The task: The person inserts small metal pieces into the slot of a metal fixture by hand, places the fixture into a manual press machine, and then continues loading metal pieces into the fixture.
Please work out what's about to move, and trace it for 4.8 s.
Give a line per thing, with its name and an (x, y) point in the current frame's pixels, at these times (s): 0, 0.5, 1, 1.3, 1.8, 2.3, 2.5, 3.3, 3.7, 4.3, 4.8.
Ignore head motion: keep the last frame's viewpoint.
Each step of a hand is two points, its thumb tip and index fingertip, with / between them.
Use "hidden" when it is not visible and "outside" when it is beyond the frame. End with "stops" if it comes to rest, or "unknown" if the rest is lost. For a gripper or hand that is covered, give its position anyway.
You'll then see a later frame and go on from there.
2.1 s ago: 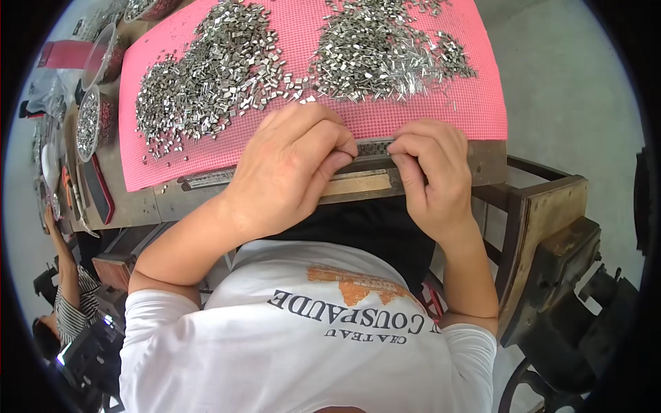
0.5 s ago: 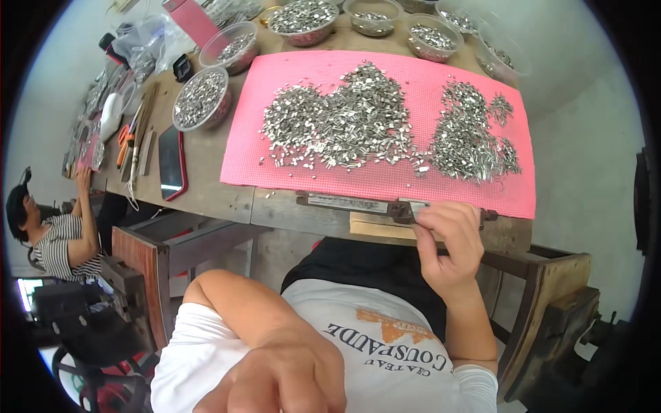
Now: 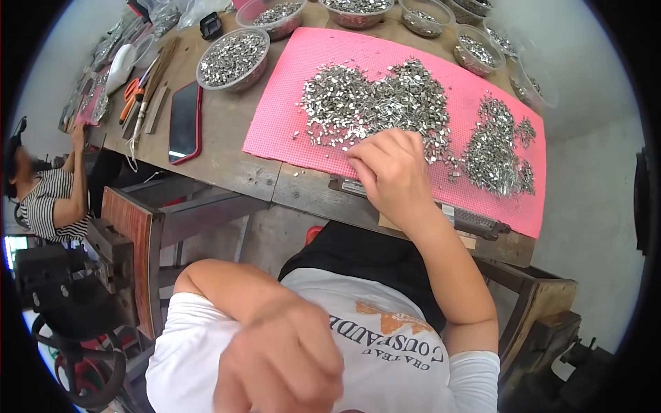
left hand: outside (327, 148)/(321, 134) (325, 142)/(318, 130) (324, 141)/(321, 128) (325, 136)/(321, 136) (328, 154)/(329, 149) (342, 152)/(343, 146) (475, 211)/(483, 206) (477, 217)/(487, 211) (475, 213)/(487, 210) (473, 212)/(484, 207)
right hand: (353, 161)/(354, 156) (339, 144)/(338, 138) (339, 136)/(343, 135) (338, 134)/(338, 130) (340, 137)/(343, 138) (368, 139)/(371, 138) (434, 162)/(435, 159) (489, 217)/(493, 212) stops

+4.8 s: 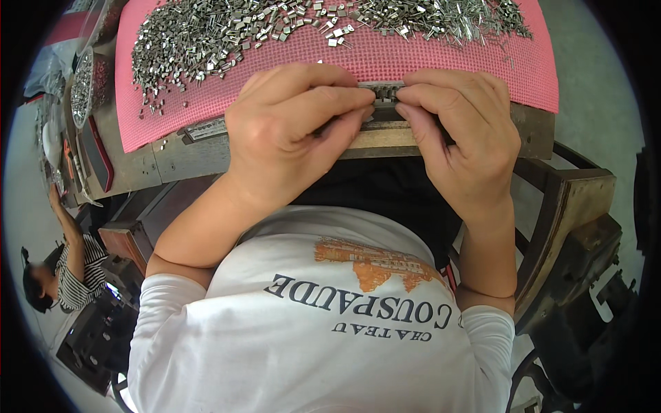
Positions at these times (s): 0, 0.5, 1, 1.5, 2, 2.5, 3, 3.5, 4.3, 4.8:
left hand: (345, 109)/(361, 90) (315, 120)/(341, 84) (123, 141)/(122, 128) (131, 140)/(121, 135) (135, 127)/(129, 129) (133, 116)/(125, 117) (138, 122)/(131, 123) (132, 119)/(132, 114) (404, 101)/(415, 90) (398, 100)/(415, 89)
right hand: (404, 107)/(412, 99) (376, 98)/(378, 86) (287, 103)/(284, 88) (236, 116)/(231, 99) (230, 112)/(216, 102) (149, 130)/(142, 130) (148, 126)/(142, 122) (167, 97)/(165, 93) (439, 103)/(445, 93) (444, 108)/(451, 95)

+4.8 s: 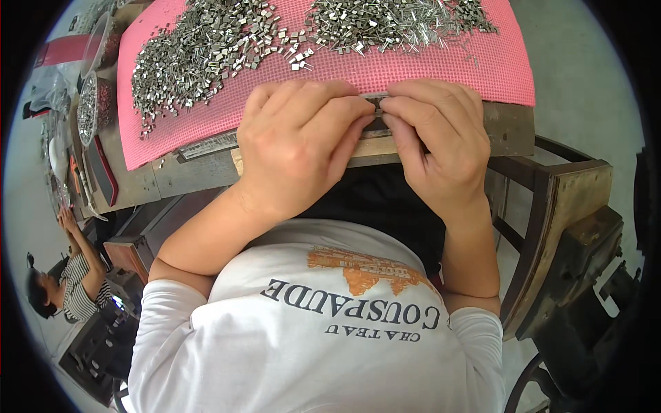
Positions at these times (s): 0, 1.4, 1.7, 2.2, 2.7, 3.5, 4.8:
long slotted metal fixture: (367, 118) (318, 132) (318, 130) (289, 131) (258, 130) stops
left hand: (349, 116)/(358, 104) (271, 157)/(274, 135) (259, 154)/(273, 127) (231, 155)/(230, 126) (185, 83)/(178, 67) (224, 79)/(223, 63) (222, 78)/(221, 55)
right hand: (393, 117)/(392, 105) (420, 135)/(429, 104) (418, 136)/(423, 98) (382, 127)/(379, 77) (246, 74)/(202, 56) (325, 90)/(284, 77) (283, 72)/(270, 66)

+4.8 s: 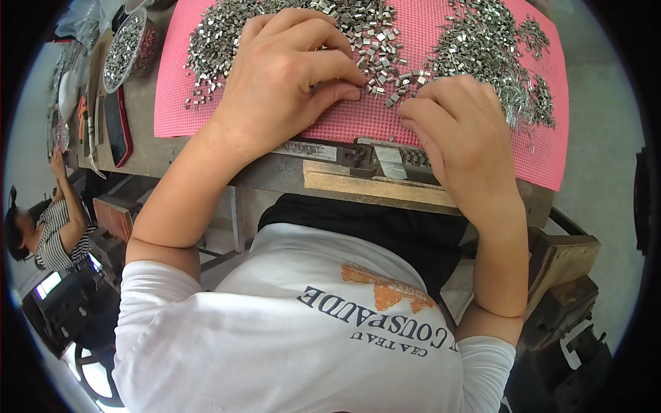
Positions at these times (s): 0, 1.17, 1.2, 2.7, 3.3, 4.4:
left hand: (341, 89)/(356, 66) (350, 87)/(358, 77) (351, 87)/(359, 78) (391, 165)/(402, 153) (382, 160)/(391, 145) (375, 97)/(384, 88)
right hand: (420, 122)/(414, 112) (421, 125)/(418, 115) (422, 125)/(419, 114) (433, 172)/(439, 164) (420, 160)/(419, 150) (440, 105)/(439, 99)

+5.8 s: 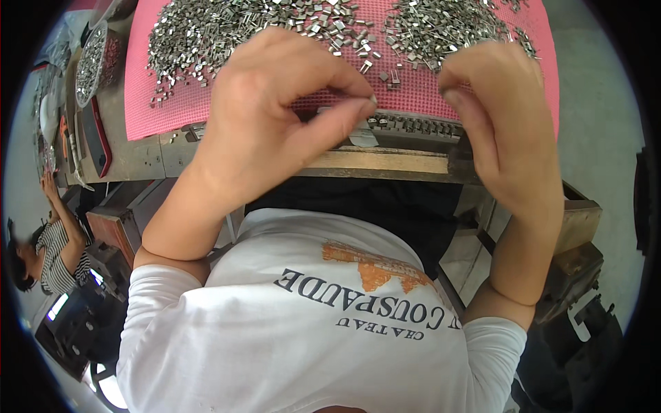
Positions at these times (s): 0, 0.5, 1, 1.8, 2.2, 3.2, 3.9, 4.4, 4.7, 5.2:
small silver metal piece: (373, 100) (430, 129) (430, 131) hidden hidden hidden hidden hidden hidden hidden
left hand: (349, 108)/(350, 91) (403, 139)/(415, 125) (398, 137)/(407, 121) (359, 130)/(374, 112) (339, 129)/(367, 120) (296, 75)/(295, 56) (293, 41)/(300, 32) (295, 77)/(293, 64) (299, 84)/(300, 69) (295, 82)/(296, 70)
right hand: (454, 94)/(449, 78) (445, 140)/(447, 124) (446, 140)/(452, 130) (438, 136)/(441, 126) (426, 133)/(428, 128) (387, 123)/(382, 109) (402, 30)/(400, 28) (376, 16)/(372, 13) (372, 17)/(380, 26) (366, 3)/(371, 4)

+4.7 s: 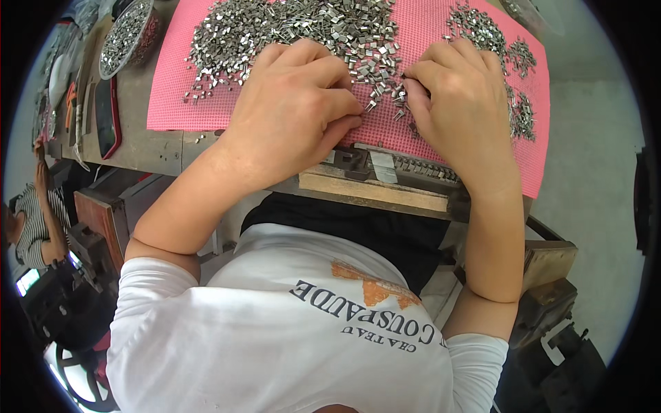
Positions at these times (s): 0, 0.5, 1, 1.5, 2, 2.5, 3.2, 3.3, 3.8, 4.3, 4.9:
small silver metal piece: hidden hidden hidden hidden hidden hidden hidden (400, 64) (398, 70) (469, 116) (457, 178)
left hand: (344, 120)/(351, 109) (341, 118)/(347, 108) (342, 116)/(345, 107) (341, 116)/(343, 107) (340, 115)/(345, 106) (340, 113)/(345, 105) (341, 113)/(346, 105) (340, 113)/(345, 105) (340, 116)/(346, 105) (356, 135)/(364, 123) (430, 174)/(443, 170)
right hand: (416, 78)/(420, 86) (413, 63)/(416, 65) (400, 58)/(403, 61) (397, 59)/(404, 63) (407, 68)/(406, 65) (416, 67)/(412, 61) (408, 67)/(416, 59) (407, 64)/(414, 58) (405, 69)/(406, 61) (475, 126)/(474, 124) (461, 189)/(467, 188)

